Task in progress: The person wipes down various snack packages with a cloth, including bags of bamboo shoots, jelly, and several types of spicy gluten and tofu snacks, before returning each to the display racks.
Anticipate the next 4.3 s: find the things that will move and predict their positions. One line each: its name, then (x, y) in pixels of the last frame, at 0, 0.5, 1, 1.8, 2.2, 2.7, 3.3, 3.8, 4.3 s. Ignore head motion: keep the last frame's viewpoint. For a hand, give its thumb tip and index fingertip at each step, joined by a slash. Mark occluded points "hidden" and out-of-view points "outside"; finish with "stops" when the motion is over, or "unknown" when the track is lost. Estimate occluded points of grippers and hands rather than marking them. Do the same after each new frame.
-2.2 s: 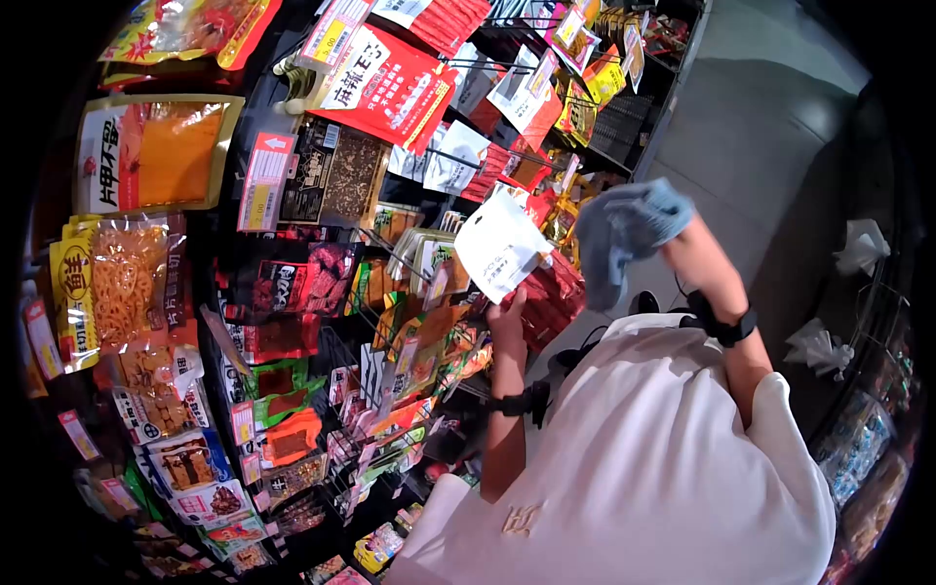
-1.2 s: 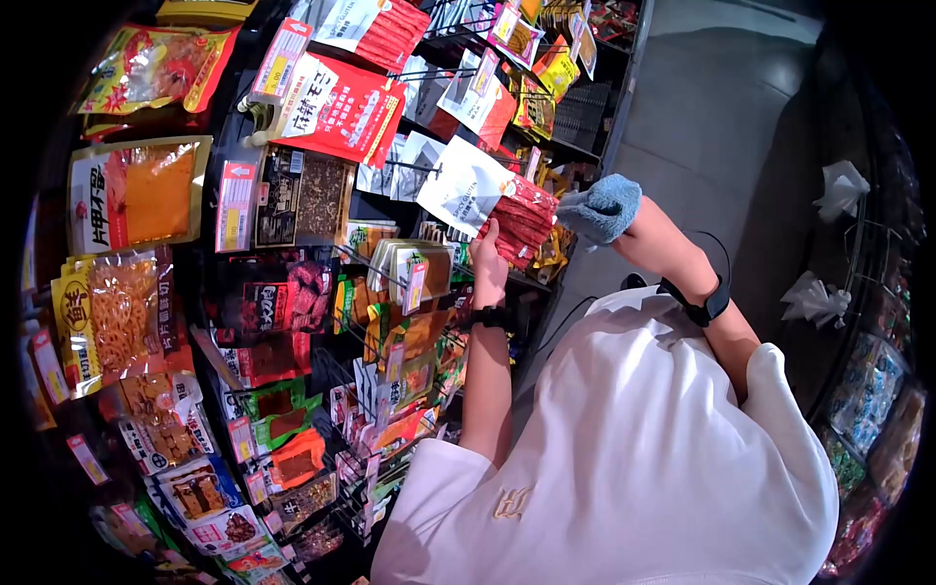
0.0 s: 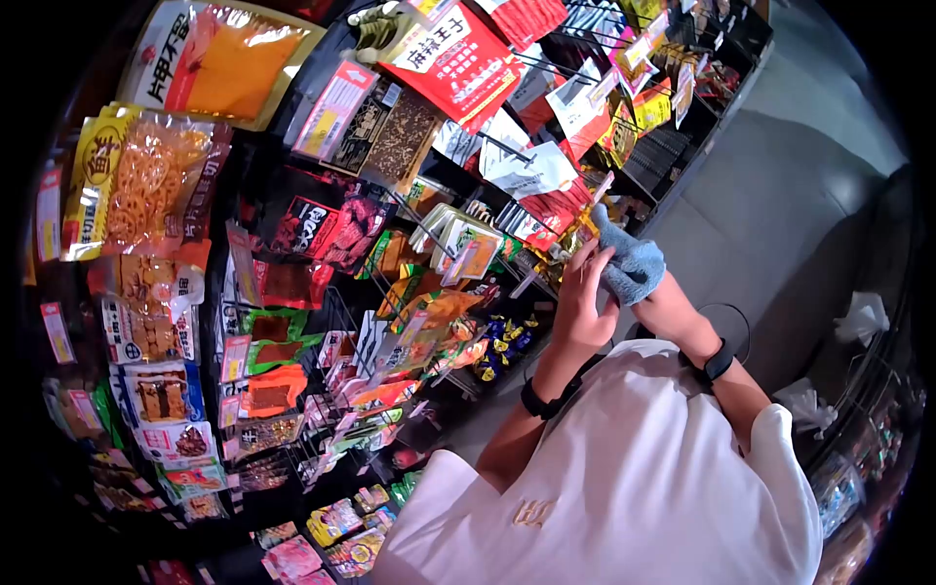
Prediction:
blue cleaning cloth: (630, 263) (588, 251) (575, 205) (636, 96) (645, 145) (628, 115) (644, 141) (702, 76) (695, 32)
red and gold Mala Prince snack bag: (453, 61) (453, 61) (453, 61) (453, 61) (464, 43) (466, 44) (481, 43) (537, 47) (532, 97)
left hand: (612, 290)/(609, 248) (561, 283)/(562, 268) (639, 231)/(628, 230) (462, 90)/(445, 104) (498, 95)/(489, 105) (490, 66)/(482, 75) (502, 71)/(498, 72) (534, 82)/(524, 72) (527, 161)/(539, 143)
right hand: (609, 282)/(606, 265) (597, 278)/(591, 265) (581, 226)/(568, 213) (610, 116)/(594, 90) (651, 143)/(632, 114) (603, 145)/(580, 120) (615, 157)/(589, 128) (655, 63)/(627, 20) (653, 32)/outside

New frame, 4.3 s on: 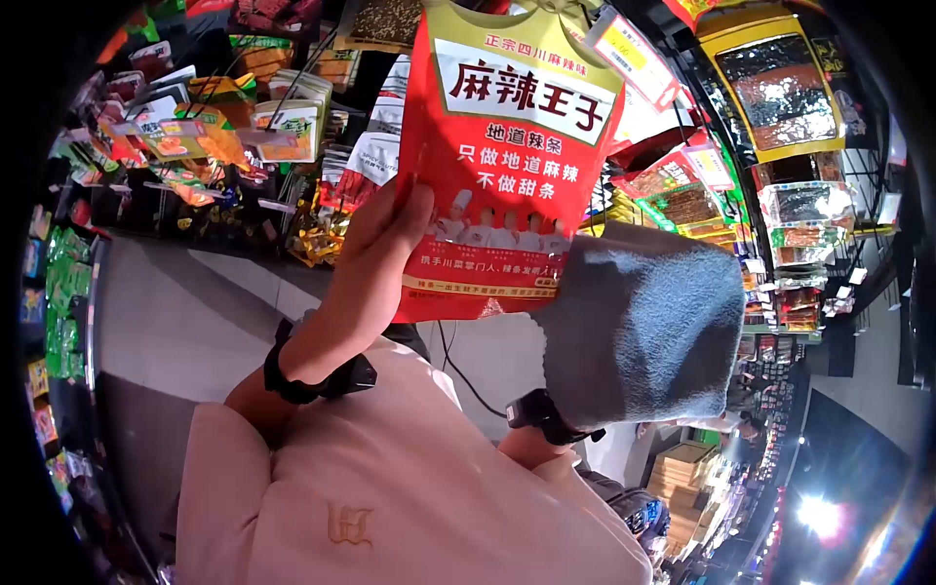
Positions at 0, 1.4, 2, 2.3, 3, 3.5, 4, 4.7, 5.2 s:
blue cleaning cloth: (643, 325) (507, 259) (507, 307) (525, 295) (453, 312) (510, 241) (559, 220) (565, 199) (576, 208)
red and gold Mala Prince snack bag: (505, 158) (426, 146) (458, 158) (474, 160) (447, 165) (455, 172) (539, 129) (549, 124) (564, 134)
left hand: (419, 176)/(446, 180) (314, 174)/(350, 155) (372, 173)/(391, 182) (384, 175)/(400, 183) (424, 217)/(441, 210) (394, 175)/(395, 176) (458, 146)/(458, 137) (468, 127)/(467, 126) (483, 133)/(483, 126)
right hand: (629, 283)/(671, 247) (573, 187)/(525, 159) (565, 275)/(544, 238) (581, 267)/(557, 225) (448, 265)/(432, 252) (545, 223)/(530, 188) (597, 200)/(585, 170) (589, 187)/(591, 173) (605, 197)/(602, 181)

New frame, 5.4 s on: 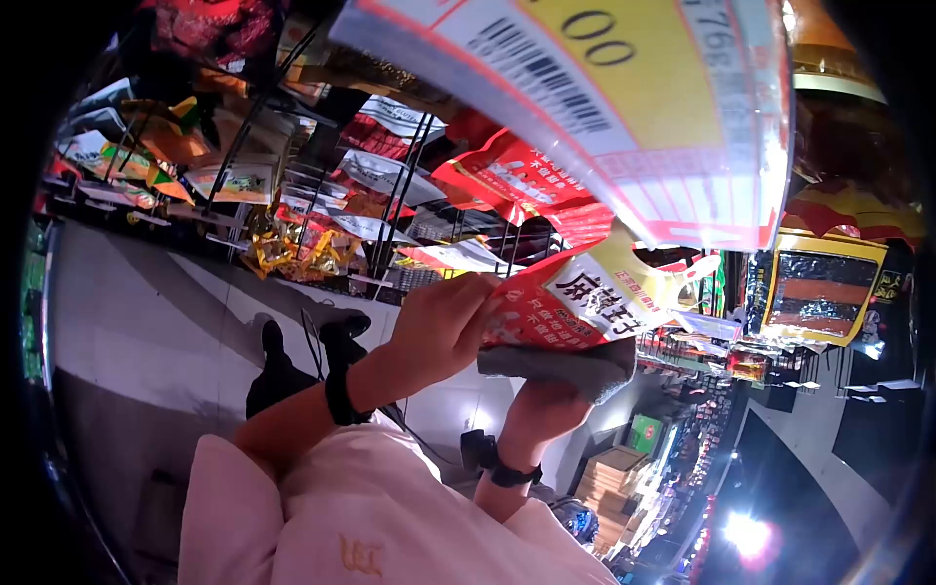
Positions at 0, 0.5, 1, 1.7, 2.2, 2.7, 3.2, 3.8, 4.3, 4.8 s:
blue cleaning cloth: (565, 367) (570, 345) (547, 297) (504, 366) (475, 422) (477, 432) (441, 468) (423, 433) (455, 440) (537, 444)
red and gold Mala Prince snack bag: (578, 303) (570, 289) (567, 226) (593, 228) stops
black and gold clear snack pack: (409, 38) (409, 38) (409, 38) (409, 38) (398, 58) (331, 186) (370, 272) (309, 296) (322, 259) (299, 286)
left hand: (491, 298)/(493, 287) (494, 276)/(497, 270) (476, 208)/(478, 204) (400, 70)/(362, 24) (423, 102)/(403, 100) (281, 321)/(265, 318) (352, 451)/(356, 430) (350, 456)/(344, 434) (343, 442)/(336, 417) (297, 432)/(277, 384)
right hand: (599, 373)/(602, 333) (603, 352)/(604, 320) (543, 305)/(570, 278) (511, 390)/(515, 367) (484, 442)/(468, 422) (474, 452)/(464, 436) (400, 528)/(389, 511) (381, 503)/(374, 482) (409, 512)/(410, 493) (533, 456)/(531, 433)

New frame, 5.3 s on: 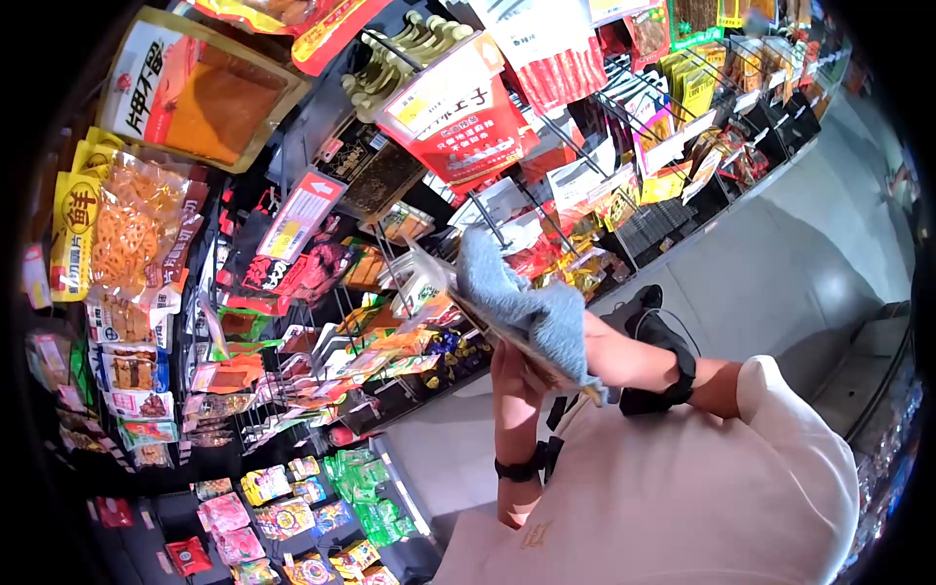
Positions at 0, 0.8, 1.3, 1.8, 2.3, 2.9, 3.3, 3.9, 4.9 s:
blue cleaning cloth: (526, 310) (502, 334) (555, 242) (516, 284) (579, 298) (605, 267) (631, 247) (618, 238) (421, 222)
black and gold clear snack pack: (475, 319) (434, 301) (461, 281) (427, 262) (420, 249) (418, 226) (412, 218) (404, 211) (393, 213)
left hand: (506, 334)/(518, 315) (485, 330)/(495, 319) (480, 343)/(485, 329) (460, 328)/(466, 319) (404, 305)/(413, 306) (403, 301)/(422, 309) (405, 290)/(420, 286) (397, 288)/(415, 293) (403, 292)/(412, 285)
right hand: (537, 338)/(515, 330) (514, 368)/(486, 357) (560, 309)/(531, 287) (528, 346)/(492, 325) (584, 313)/(561, 291) (630, 253)/(623, 234) (651, 240)/(646, 215) (636, 246)/(640, 209) (424, 144)/(369, 174)

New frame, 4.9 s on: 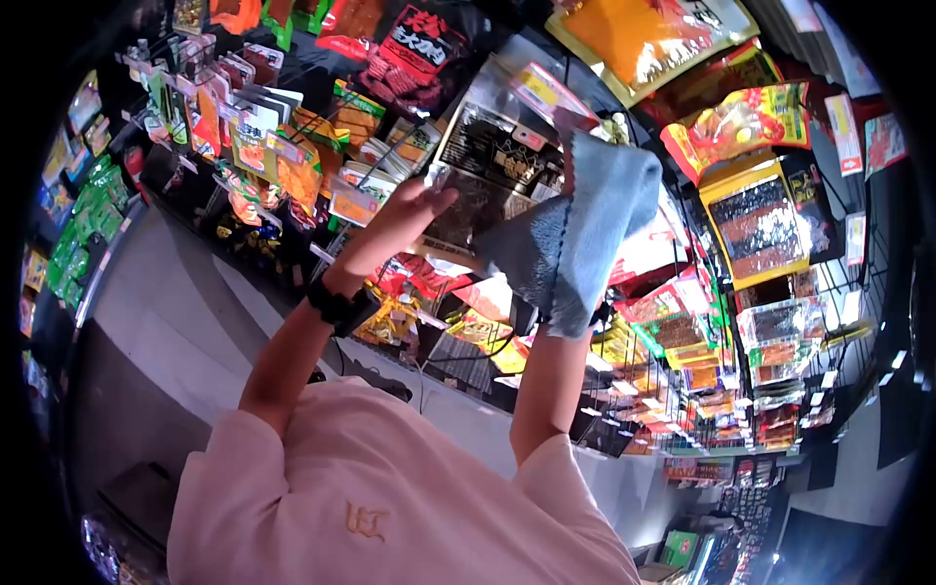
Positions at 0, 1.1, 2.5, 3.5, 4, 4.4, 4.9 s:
blue cleaning cloth: (582, 227) (598, 252) (572, 359) (607, 429) (613, 440) stops
black and yellow two-color tofu pack: hidden hidden (749, 218) (753, 210) (732, 180) (736, 185) (753, 215)
left hand: (456, 196)/(453, 201) (452, 156)/(448, 166) (594, 369)/(587, 360) (796, 273)/(795, 225) (763, 229)/(756, 199) (756, 243)/(757, 210) (768, 288)/(782, 261)
right hand: (651, 238)/(620, 194) (677, 214)/(644, 162) (542, 371)/(528, 358) (602, 420)/(620, 403) (617, 429)/(625, 417) (606, 423)/(614, 411) (609, 428)/(615, 419)

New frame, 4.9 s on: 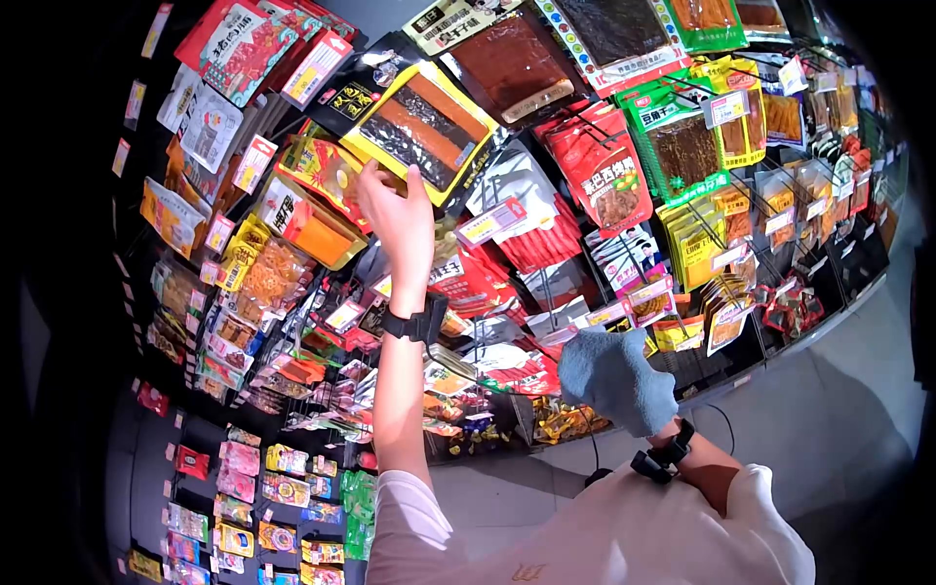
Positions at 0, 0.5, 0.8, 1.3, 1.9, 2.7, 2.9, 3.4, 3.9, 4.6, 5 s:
blue cleaning cloth: (616, 379) (619, 382) (627, 382) (618, 381) (616, 370) (603, 371) (611, 364) (636, 300) (590, 334) (606, 341) (623, 336)
black and yellow two-color tofu pack: (415, 129) (429, 116) (425, 117) (400, 134) (386, 127) (423, 151) (425, 169) (545, 285) (550, 318) (586, 327) (572, 324)
left hand: (416, 162)/(379, 158) (433, 129)/(425, 124) (421, 132)/(413, 125) (360, 144)/(359, 133) (355, 135)/(344, 121) (400, 166)/(388, 150) (405, 186)/(391, 169) (564, 345)/(551, 328) (556, 383)/(555, 374) (561, 385)/(559, 373) (522, 390)/(523, 372)
right hand: (605, 368)/(600, 356) (610, 376)/(598, 356) (615, 372)/(604, 358) (609, 375)/(597, 354) (605, 362)/(593, 349) (600, 356)/(596, 342) (610, 352)/(603, 326) (587, 361)/(589, 316) (558, 382)/(554, 337) (561, 381)/(554, 347) (601, 322)/(591, 300)

